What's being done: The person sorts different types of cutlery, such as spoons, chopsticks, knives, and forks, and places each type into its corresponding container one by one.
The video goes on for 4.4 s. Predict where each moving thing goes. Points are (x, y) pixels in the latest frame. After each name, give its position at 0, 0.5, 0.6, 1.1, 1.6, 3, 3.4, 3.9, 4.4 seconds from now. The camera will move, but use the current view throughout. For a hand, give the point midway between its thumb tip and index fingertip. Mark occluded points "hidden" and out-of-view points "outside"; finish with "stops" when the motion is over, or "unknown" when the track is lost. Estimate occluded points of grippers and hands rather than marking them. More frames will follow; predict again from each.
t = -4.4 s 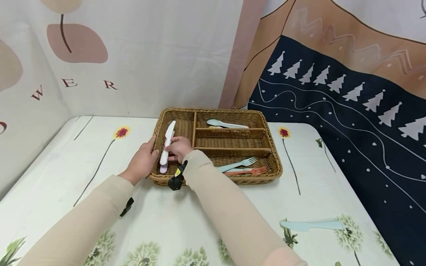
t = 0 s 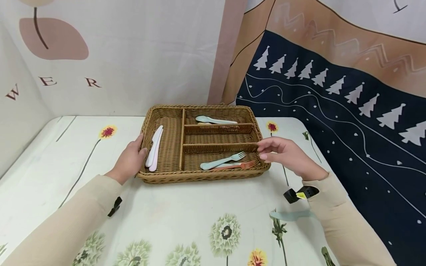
light blue plastic knife: (298, 214) (298, 214) (298, 214) (298, 214) (298, 214) (298, 214) (294, 205) (277, 191) (266, 179)
right hand: (253, 151) (273, 164) (275, 169) (284, 190) (292, 207) (295, 218) (289, 208) (273, 195) (263, 183)

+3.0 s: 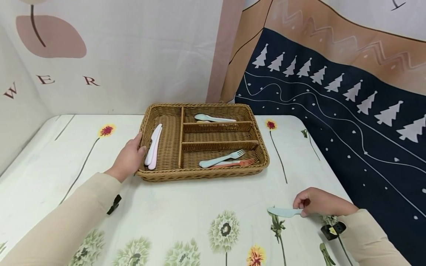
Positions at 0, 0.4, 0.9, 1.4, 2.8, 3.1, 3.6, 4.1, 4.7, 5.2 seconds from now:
light blue plastic knife: (297, 211) (293, 202) (275, 188) (265, 177) (230, 130) (220, 119) (201, 112) (186, 111) (172, 114) (164, 120)
right hand: (293, 215) (287, 206) (272, 192) (262, 180) (225, 133) (213, 122) (192, 113) (177, 111) (162, 114) (155, 119)

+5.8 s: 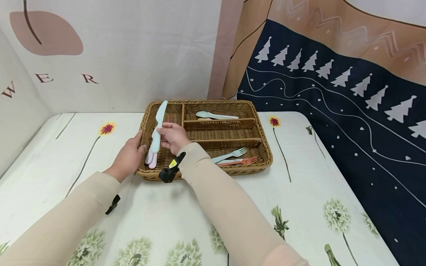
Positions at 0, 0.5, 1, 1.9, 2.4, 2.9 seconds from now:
light blue plastic knife: (159, 127) (156, 132) (154, 139) (151, 145) stops
right hand: (151, 126) (149, 131) (147, 138) (146, 144) (146, 143) (146, 134)

